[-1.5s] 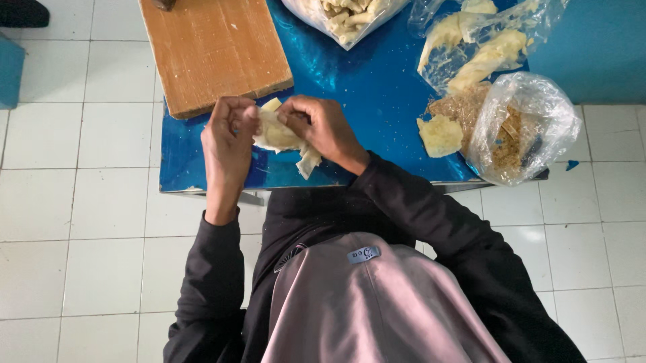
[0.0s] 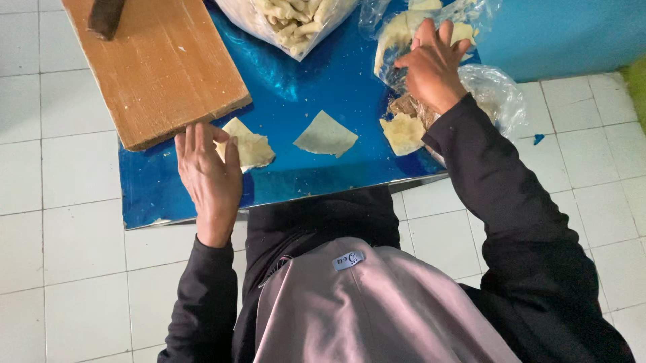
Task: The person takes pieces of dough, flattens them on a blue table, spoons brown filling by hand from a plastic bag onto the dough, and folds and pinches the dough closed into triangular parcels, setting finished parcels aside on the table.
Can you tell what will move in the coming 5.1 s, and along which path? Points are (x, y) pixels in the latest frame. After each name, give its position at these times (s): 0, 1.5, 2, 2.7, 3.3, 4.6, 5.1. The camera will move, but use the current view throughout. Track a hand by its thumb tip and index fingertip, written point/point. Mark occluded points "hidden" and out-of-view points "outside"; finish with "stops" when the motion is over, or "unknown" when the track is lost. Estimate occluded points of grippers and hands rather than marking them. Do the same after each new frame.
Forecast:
left hand: (232, 141)/(222, 138) (317, 170)/(312, 147) (310, 148)/(299, 135) (300, 141)/(305, 131) (300, 141)/(301, 123) (322, 150)/(322, 126) (317, 141)/(319, 123)
right hand: (415, 66)/(398, 69) (348, 120)/(326, 109) (362, 131)/(325, 129) (471, 124)/(461, 129) (451, 139)/(449, 133) (376, 164)/(351, 152) (375, 167)/(349, 150)

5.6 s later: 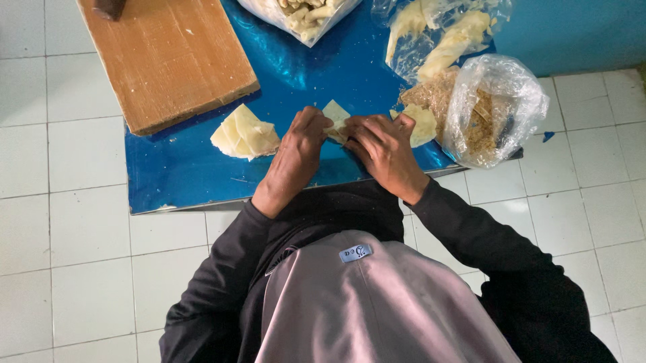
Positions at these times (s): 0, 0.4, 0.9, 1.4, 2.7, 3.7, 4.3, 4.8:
thin pale dough wrapper: (336, 122) (336, 119) (335, 121) (336, 120) (333, 107) hidden hidden hidden
torn dough scrap: hidden hidden hidden hidden hidden (262, 135) (294, 132) (286, 149)
left hand: (323, 137)/(330, 123) (327, 126)/(328, 124) (334, 134)/(330, 130) (329, 124)/(329, 122) (323, 116)/(326, 101) (247, 140)/(230, 123) (235, 137)/(229, 118) (242, 113)/(226, 103)
right hand: (350, 143)/(347, 132) (346, 120)/(350, 118) (342, 132)/(342, 126) (341, 125)/(341, 122) (358, 117)/(339, 104) (312, 37)/(312, 26) (293, 132)/(290, 119) (250, 135)/(257, 117)

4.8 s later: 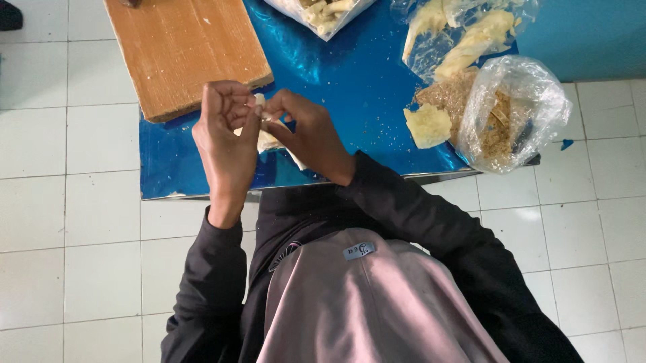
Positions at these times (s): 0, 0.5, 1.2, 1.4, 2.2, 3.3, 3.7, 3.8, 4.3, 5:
thin pale dough wrapper: (262, 119) (358, 66) (353, 112) (353, 113) stops
left hand: (255, 105)/(240, 94) (264, 116)/(263, 108) (350, 152)/(351, 129) (350, 151)/(350, 132) (349, 153)/(343, 133) (328, 135)/(315, 126) (326, 129)/(329, 121) (326, 127)/(331, 120) (327, 125)/(325, 105) (345, 142)/(340, 108)
right hand: (261, 127)/(269, 109) (364, 85)/(358, 76) (460, 41)/(441, 41) (443, 23)/(438, 29) (381, 115)/(348, 102) (520, 129)/(500, 128) (482, 152)/(483, 146) (477, 148)/(479, 143) (427, 110)/(428, 107) (387, 128)/(354, 119)

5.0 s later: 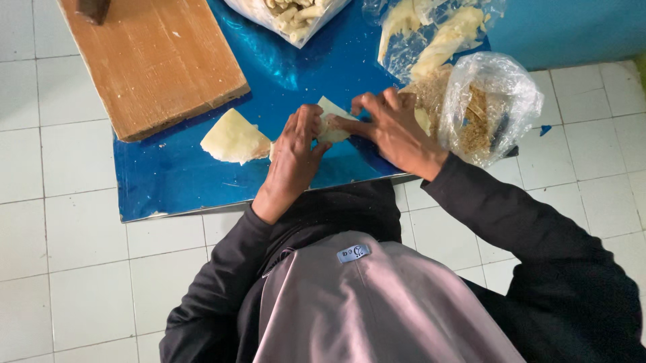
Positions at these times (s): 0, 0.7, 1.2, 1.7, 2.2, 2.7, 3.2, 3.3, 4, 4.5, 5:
thin pale dough wrapper: (334, 121) (336, 117) (330, 120) (330, 116) (328, 118) (327, 117) (328, 115) (326, 114) (322, 108) (323, 100) (324, 103)
left hand: (329, 145)/(320, 113) (319, 128)/(320, 107) (328, 140)/(326, 119) (323, 129)/(325, 124) (326, 130)/(323, 123) (327, 126)/(324, 117) (328, 121)/(323, 113) (326, 126)/(323, 111) (311, 122)/(311, 100) (298, 125)/(299, 104) (323, 115)/(323, 86)
right hand: (369, 129)/(336, 121) (375, 153)/(349, 139) (344, 137)/(335, 115) (340, 122)/(341, 119) (341, 130)/(334, 122) (333, 121)/(337, 117) (335, 120)/(333, 113) (337, 118)/(334, 111) (350, 114)/(329, 94) (335, 99)/(318, 66) (335, 108)/(333, 67)

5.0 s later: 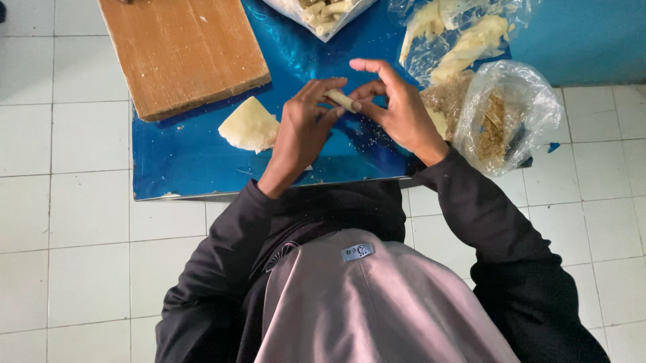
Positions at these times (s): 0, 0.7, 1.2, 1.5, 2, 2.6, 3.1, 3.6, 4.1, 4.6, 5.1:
thin pale dough wrapper: (341, 100) (345, 116) (345, 119) (336, 25) hidden hidden hidden hidden hidden hidden hidden
thin pale dough wrapper: (248, 126) (248, 126) (248, 126) (248, 126) (242, 124) (244, 122) (253, 120) (348, 70) (362, 79) (348, 96) (349, 117)
torn dough scrap: (301, 149) (301, 149) (301, 149) (301, 149) (301, 149) (301, 149) (301, 149) (301, 149) (301, 149) (301, 149) (319, 162)
left hand: (339, 112)/(341, 83) (338, 106)/(337, 109) (332, 104)/(331, 116) (286, 106)/(291, 99) (211, 118)/(219, 108) (247, 121)/(221, 105) (250, 118)/(237, 123) (239, 118)/(231, 126) (248, 124)/(230, 117) (297, 150)/(292, 141) (314, 148)/(306, 146)
right hand: (351, 105)/(352, 65) (356, 121)/(354, 109) (352, 128)/(353, 112) (361, 36)/(364, 27) (253, 146)/(248, 124) (261, 121)/(266, 118) (269, 112)/(267, 115) (362, 63)/(360, 64) (372, 71)/(370, 77) (360, 105)/(355, 100) (323, 168)/(327, 140)

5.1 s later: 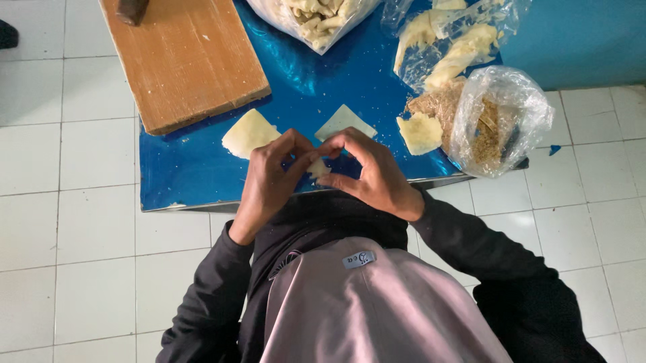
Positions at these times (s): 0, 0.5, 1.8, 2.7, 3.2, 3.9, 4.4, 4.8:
torn dough scrap: (318, 168) (323, 169) (426, 136) stops
left hand: (314, 156)/(307, 154) (320, 148)/(323, 143) (320, 135)/(320, 128) (327, 138)/(322, 115) (320, 137)/(318, 117) (318, 135)/(314, 113) (326, 128)/(319, 104) (337, 137)/(332, 108)
right hand: (323, 175)/(326, 148) (345, 157)/(340, 156) (433, 47)/(412, 46) (368, 132)/(337, 114) (490, 109)/(472, 111) (469, 148)/(465, 141) (396, 122)/(397, 121) (366, 138)/(348, 133)

